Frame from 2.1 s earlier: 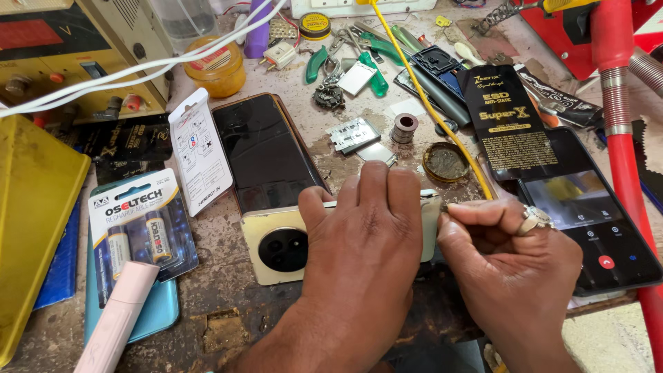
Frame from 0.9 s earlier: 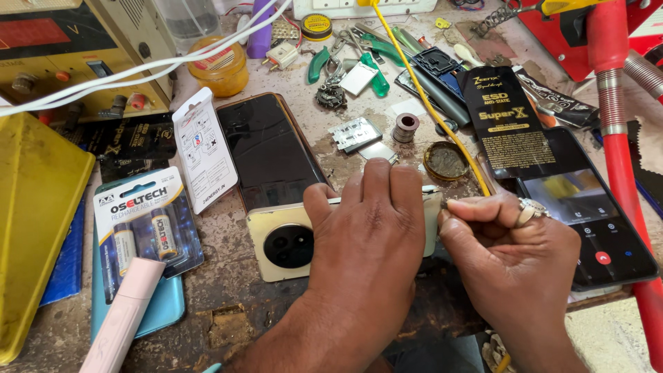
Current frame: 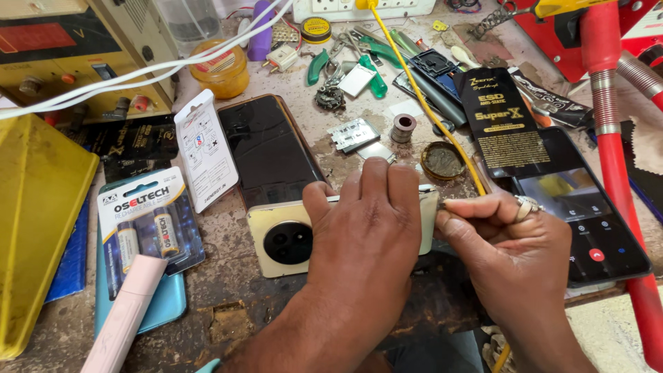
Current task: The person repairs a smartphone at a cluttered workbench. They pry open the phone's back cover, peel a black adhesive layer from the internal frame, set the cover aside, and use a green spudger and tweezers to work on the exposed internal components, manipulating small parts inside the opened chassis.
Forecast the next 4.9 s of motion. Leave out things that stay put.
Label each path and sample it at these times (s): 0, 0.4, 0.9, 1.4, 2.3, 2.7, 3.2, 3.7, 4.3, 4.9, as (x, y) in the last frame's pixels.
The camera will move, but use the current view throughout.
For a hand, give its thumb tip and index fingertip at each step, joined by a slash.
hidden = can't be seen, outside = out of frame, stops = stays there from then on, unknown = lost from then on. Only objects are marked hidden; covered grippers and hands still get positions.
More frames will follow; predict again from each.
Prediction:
left hand: (385, 259)/(401, 190) (383, 247)/(398, 193) (384, 245)/(398, 196) (384, 244)/(397, 199) (390, 236)/(399, 198) (383, 248)/(399, 200) (394, 253)/(401, 195) (382, 248)/(399, 199) (393, 252)/(401, 194) (388, 251)/(399, 197)

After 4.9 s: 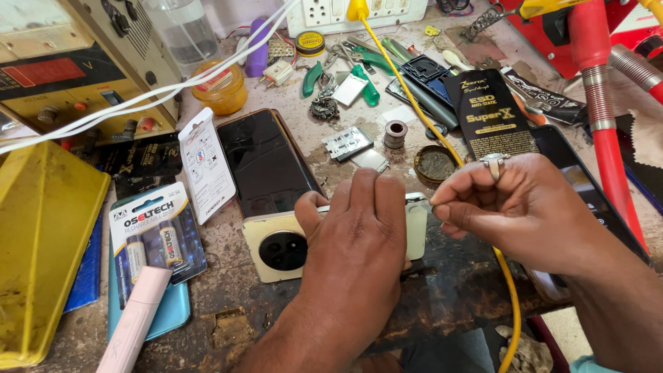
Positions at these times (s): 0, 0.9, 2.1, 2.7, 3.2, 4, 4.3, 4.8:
cream smartphone with round camera: (336, 237) (339, 235) (341, 244) (347, 247) (345, 251) (343, 242) stops
black Super X screen protector card: (494, 123) (494, 123) (494, 123) (531, 59) (581, 163) (568, 145) (564, 140) (566, 159)
small metal razor blade: (430, 206) (433, 205) (445, 216) (457, 227) hidden hidden hidden hidden
left hand: (388, 255)/(396, 202) (392, 259)/(398, 201) (393, 237)/(399, 217) (401, 237)/(405, 221) (404, 240)/(406, 222) (414, 257)/(403, 207) (410, 252)/(406, 196) (403, 249)/(410, 199)
right hand: (447, 213)/(438, 207) (453, 221)/(442, 210) (445, 214)/(457, 200) (536, 130)/(551, 80) (489, 230)/(503, 196) (466, 217)/(474, 192) (460, 222)/(471, 208) (461, 215)/(473, 206)

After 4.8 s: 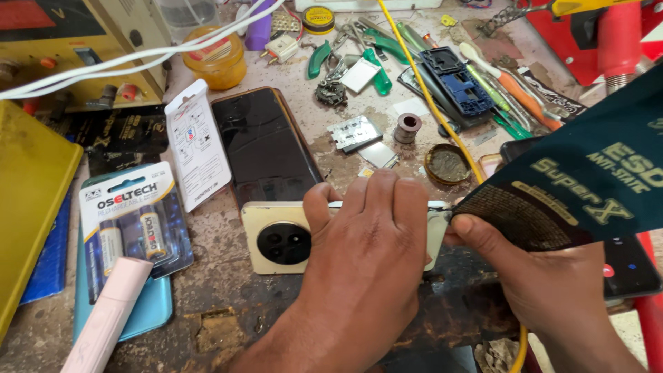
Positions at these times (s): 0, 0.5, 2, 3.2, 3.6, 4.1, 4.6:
black Super X screen protector card: (585, 171) (588, 169) (593, 190) (577, 198) (554, 151) (565, 188) (497, 119)
left hand: (404, 251)/(417, 199) (409, 255)/(415, 201) (400, 255)/(418, 198) (405, 247)/(408, 196) (405, 247)/(410, 198) (399, 246)/(408, 223) (413, 245)/(410, 200)
right hand: (463, 218)/(476, 210) (458, 226)/(485, 196) (464, 224)/(465, 226) (448, 231)/(446, 230) (449, 226)/(456, 216) (463, 233)/(474, 211) (469, 221)/(461, 205)

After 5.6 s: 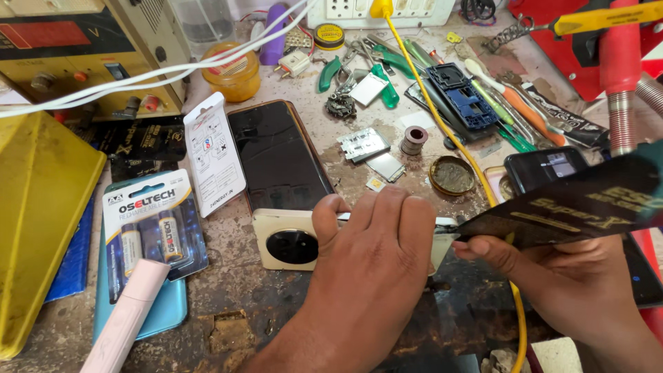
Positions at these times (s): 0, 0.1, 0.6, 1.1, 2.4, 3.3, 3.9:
black Super X screen protector card: (580, 204) (578, 213) (571, 249) (579, 228) (567, 270) (556, 273) (560, 213)
left hand: (412, 252)/(418, 227) (412, 246)/(418, 223) (410, 251)/(416, 218) (413, 252)/(416, 228) (415, 253)/(411, 249) (416, 260)/(415, 251) (411, 245)/(414, 234)
right hand: (483, 247)/(485, 217) (478, 249)/(476, 225) (470, 248)/(466, 230) (478, 246)/(475, 228) (517, 269)/(526, 241) (465, 279)/(472, 260) (477, 261)/(474, 231)

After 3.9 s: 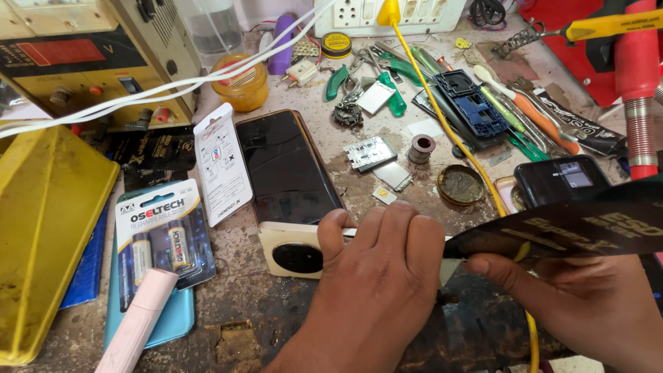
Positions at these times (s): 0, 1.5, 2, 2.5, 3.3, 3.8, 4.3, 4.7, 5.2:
cream smartphone with round camera: (357, 255) (361, 245) (361, 242) (358, 242) (353, 240) (355, 244) (358, 246) stops
black Super X screen protector card: (575, 223) (593, 218) (577, 190) (565, 181) (532, 164) (536, 151) (563, 157) (567, 161) (578, 163)
left hand: (419, 254)/(422, 244) (432, 270)/(428, 224) (428, 268)/(423, 223) (422, 288)/(424, 219) (428, 308)/(418, 202) (421, 292)/(413, 201) (430, 283)/(420, 200) stops
right hand: (487, 270)/(484, 240) (477, 260)/(479, 244) (471, 261)/(468, 235) (470, 258)/(467, 235) (454, 252)/(449, 241) (466, 244)/(453, 228) (475, 243)/(465, 232) (473, 246)/(463, 234) (470, 249)/(461, 241)

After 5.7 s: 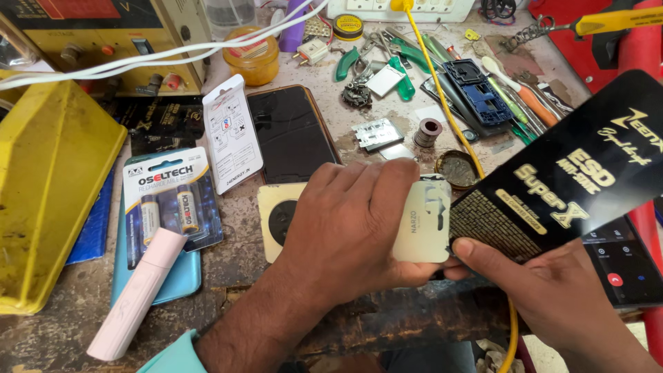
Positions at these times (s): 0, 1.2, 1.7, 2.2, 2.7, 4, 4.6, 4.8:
cream smartphone with round camera: (354, 222) (355, 226) (349, 217) (352, 219) (347, 210) (408, 165) (400, 176) (399, 165)
black Super X screen protector card: (573, 171) (544, 174) (533, 168) (564, 171) (568, 187) (590, 150) (603, 162) (599, 173)
left hand: (436, 261)/(406, 169) (426, 279)/(410, 183) (418, 273)/(400, 164) (421, 257)/(398, 163) (416, 240)/(388, 152) (443, 190)/(390, 99) (464, 145)/(412, 129) (486, 153)/(429, 140)
right hand: (466, 250)/(464, 246) (455, 258)/(453, 243) (459, 234)/(447, 230) (469, 239)/(459, 214) (453, 238)/(443, 231) (499, 162)/(522, 134) (483, 184)/(495, 151) (480, 182)/(490, 155)

